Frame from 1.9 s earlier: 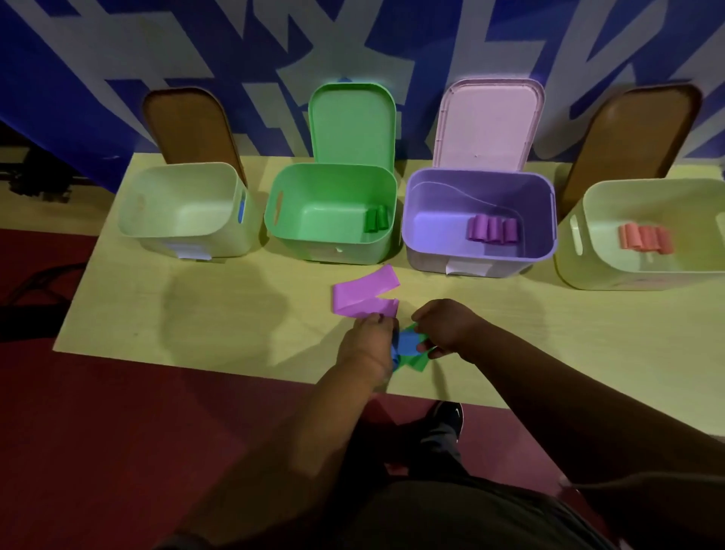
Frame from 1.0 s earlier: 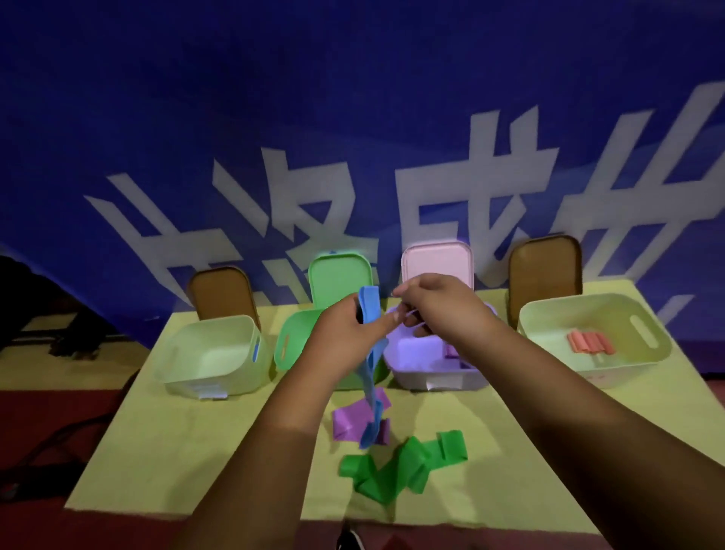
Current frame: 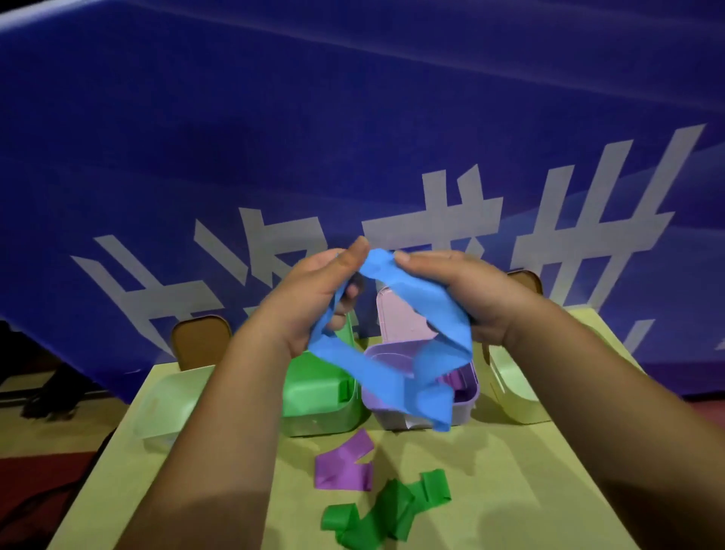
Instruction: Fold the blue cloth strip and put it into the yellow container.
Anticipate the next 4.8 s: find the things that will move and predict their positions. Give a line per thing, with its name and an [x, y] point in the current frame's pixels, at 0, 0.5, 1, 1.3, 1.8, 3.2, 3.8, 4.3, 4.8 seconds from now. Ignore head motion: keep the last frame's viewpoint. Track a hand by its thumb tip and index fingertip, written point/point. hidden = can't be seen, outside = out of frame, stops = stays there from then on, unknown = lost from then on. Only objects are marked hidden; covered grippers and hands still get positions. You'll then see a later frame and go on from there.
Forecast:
blue cloth strip: [436, 323] [456, 350] [455, 318] [446, 325] [415, 312] [365, 63] outside outside outside
left hand: [366, 240]/[368, 272] [397, 285]/[396, 290] [402, 283]/[423, 277] [408, 264]/[415, 267] [394, 251]/[400, 248] outside outside outside outside
right hand: [397, 257]/[394, 280] [432, 247]/[430, 274] [441, 260]/[438, 286] [434, 261]/[435, 288] [417, 277]/[430, 306] outside outside outside outside

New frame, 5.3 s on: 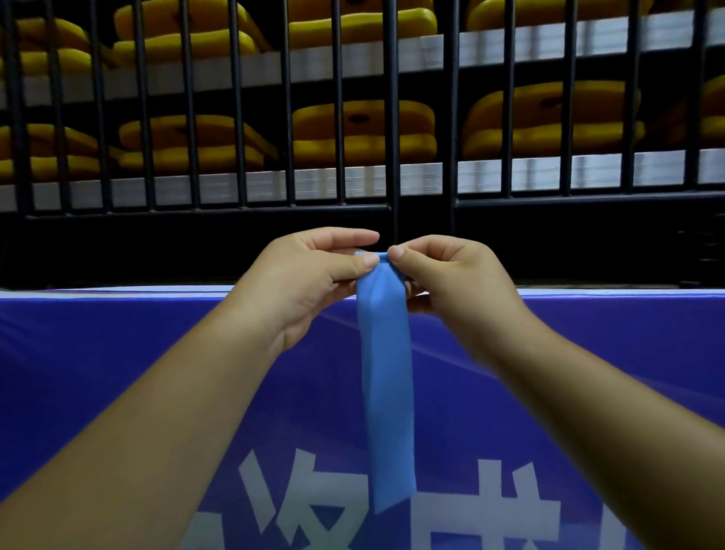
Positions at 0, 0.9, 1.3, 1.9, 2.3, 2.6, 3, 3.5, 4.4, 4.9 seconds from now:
blue cloth strip: [387, 378] [337, 371] [325, 383] [316, 375] [320, 393] [325, 386] [311, 413] [373, 400] [358, 392] [355, 381]
left hand: [373, 265]/[376, 244] [326, 276]/[329, 261] [315, 274]/[319, 265] [314, 284]/[315, 270] [313, 297]/[313, 286] [326, 304]/[319, 286] [326, 306]/[328, 286] [354, 313]/[358, 300] [348, 292]/[351, 292] [344, 287]/[349, 291]
right hand: [396, 252]/[389, 267] [345, 263]/[341, 271] [332, 275]/[330, 275] [332, 286]/[329, 280] [332, 300]/[331, 298] [335, 300]/[339, 298] [350, 299]/[347, 300] [375, 286]/[374, 303] [368, 296]/[369, 314] [366, 292]/[370, 309]

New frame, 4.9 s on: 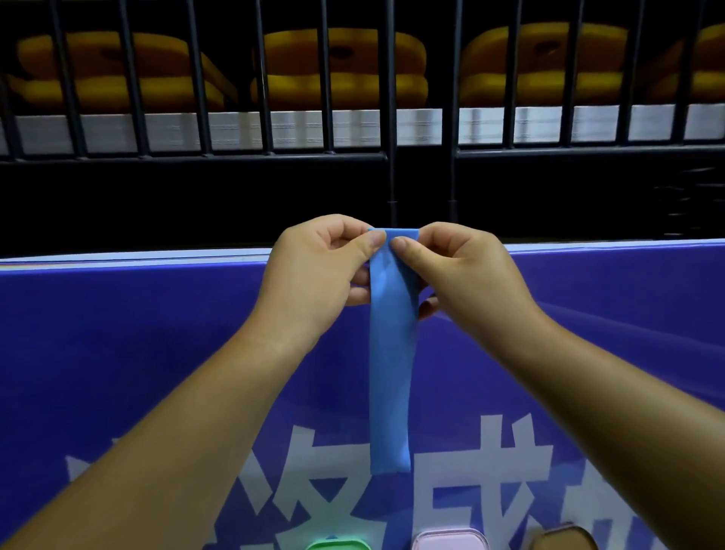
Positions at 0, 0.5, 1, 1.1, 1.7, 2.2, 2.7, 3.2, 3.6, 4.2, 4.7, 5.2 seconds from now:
blue cloth strip: [392, 349] [399, 360] [387, 349] [387, 360] [384, 357] [404, 382] [371, 365] [381, 374] [374, 377] [371, 380] [372, 397] [378, 378]
left hand: [373, 239]/[378, 244] [372, 233]/[379, 240] [392, 225]/[395, 239] [389, 231]/[393, 242] [381, 247]/[384, 250] [378, 261]/[379, 252] [364, 253]/[367, 246] [361, 252]/[366, 252] [365, 269]/[362, 250] [358, 283]/[352, 257] [355, 285]/[351, 260] [365, 275]/[368, 271]
right hand: [400, 245]/[403, 265] [405, 237]/[399, 239] [409, 237]/[401, 239] [406, 239]/[399, 243] [406, 247]/[395, 249] [395, 254]/[389, 254] [384, 245]/[385, 256] [379, 252]/[384, 259] [382, 261]/[379, 262] [375, 273]/[374, 275] [376, 277]/[371, 285] [390, 280]/[390, 272]

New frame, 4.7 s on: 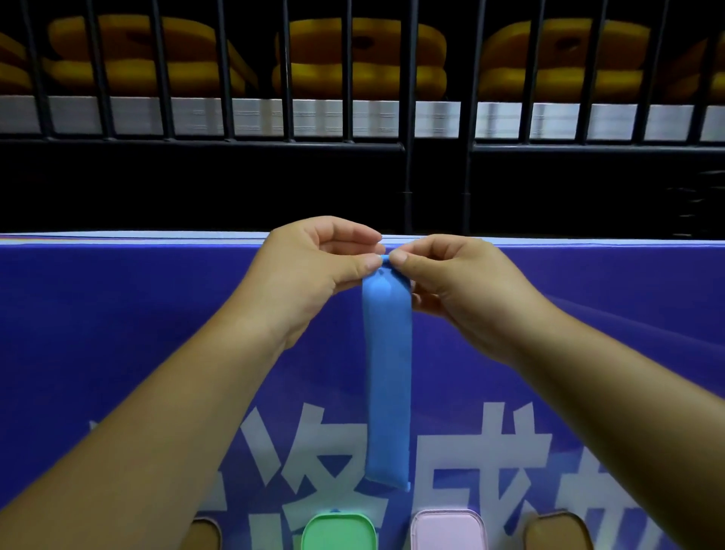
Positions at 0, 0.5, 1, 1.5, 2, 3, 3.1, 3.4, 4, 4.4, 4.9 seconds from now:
blue cloth strip: [389, 369] [395, 353] [439, 352] [523, 362] [594, 419] [653, 505] [654, 511] [632, 514] [605, 518] [604, 514] [569, 502]
left hand: [376, 266]/[374, 242] [386, 257]/[389, 253] [432, 265]/[431, 247] [501, 290]/[498, 285] [562, 351]/[555, 333] [612, 446]/[599, 422] [615, 447]/[602, 431] [604, 469]/[593, 437] [586, 474]/[574, 446] [576, 478]/[557, 444] [555, 472]/[545, 446]
right hand: [396, 259]/[390, 266] [409, 262]/[410, 255] [459, 258]/[449, 258] [531, 293]/[528, 282] [604, 347]/[586, 340] [654, 442]/[640, 425] [655, 452]/[646, 432] [656, 462]/[635, 449] [625, 476]/[611, 450] [608, 469]/[601, 454] [590, 464]/[572, 450]

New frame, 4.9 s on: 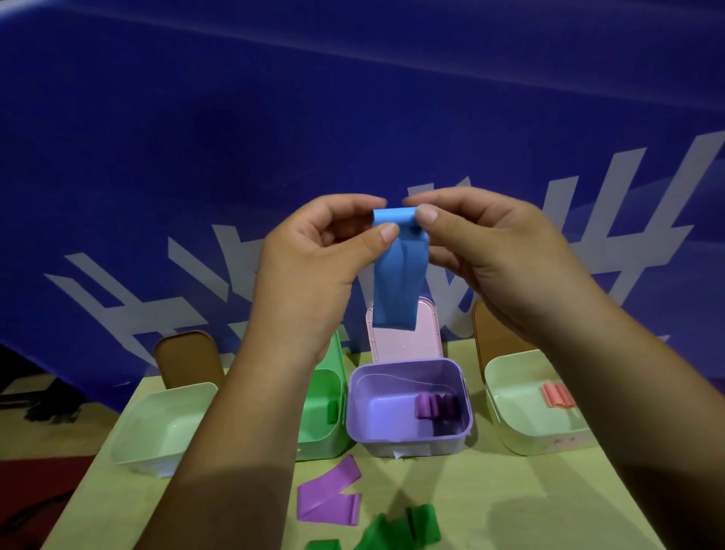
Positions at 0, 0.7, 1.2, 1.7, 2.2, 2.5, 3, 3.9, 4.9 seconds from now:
blue cloth strip: [400, 264] [395, 275] [403, 281] [402, 277] [400, 271] [399, 269] [394, 270] [382, 295] [360, 307]
left hand: [388, 233]/[378, 206] [380, 246]/[371, 222] [379, 262]/[367, 233] [380, 263]/[375, 231] [386, 262]/[378, 233] [383, 263]/[371, 228] [375, 265]/[370, 234] [363, 293]/[359, 264] [343, 313]/[343, 289]
right hand: [429, 215]/[414, 204] [417, 244]/[410, 217] [418, 245]/[410, 225] [419, 242]/[411, 228] [417, 247]/[411, 225] [417, 245]/[407, 235] [417, 241]/[403, 239] [402, 272]/[392, 270] [376, 304]/[368, 289]

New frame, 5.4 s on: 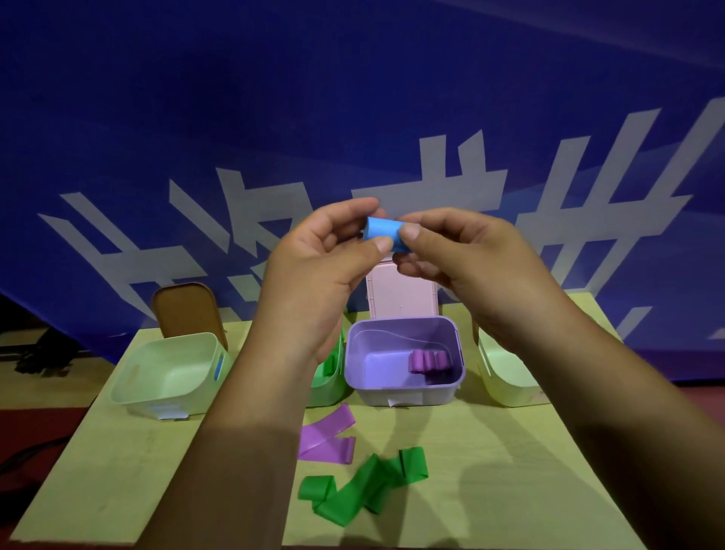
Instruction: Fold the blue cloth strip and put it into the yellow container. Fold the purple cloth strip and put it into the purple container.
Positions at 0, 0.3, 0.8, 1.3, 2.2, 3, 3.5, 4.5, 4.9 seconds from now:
blue cloth strip: [387, 234] [391, 232] [394, 233] [408, 228] [311, 288] [204, 308] [181, 350] [209, 371] hidden
left hand: [379, 247]/[371, 208] [381, 248]/[368, 214] [387, 247]/[381, 208] [402, 242]/[397, 214] [307, 295]/[299, 270] [199, 308]/[200, 295] [179, 347]/[179, 344] [212, 362]/[200, 372] [200, 352]/[203, 355]
right hand: [412, 229]/[402, 222] [410, 238]/[404, 226] [401, 251]/[406, 231] [409, 250]/[411, 232] [307, 307]/[318, 292] [206, 325]/[217, 321] [199, 352]/[199, 357] [210, 358]/[215, 355] [233, 373]/[229, 378]

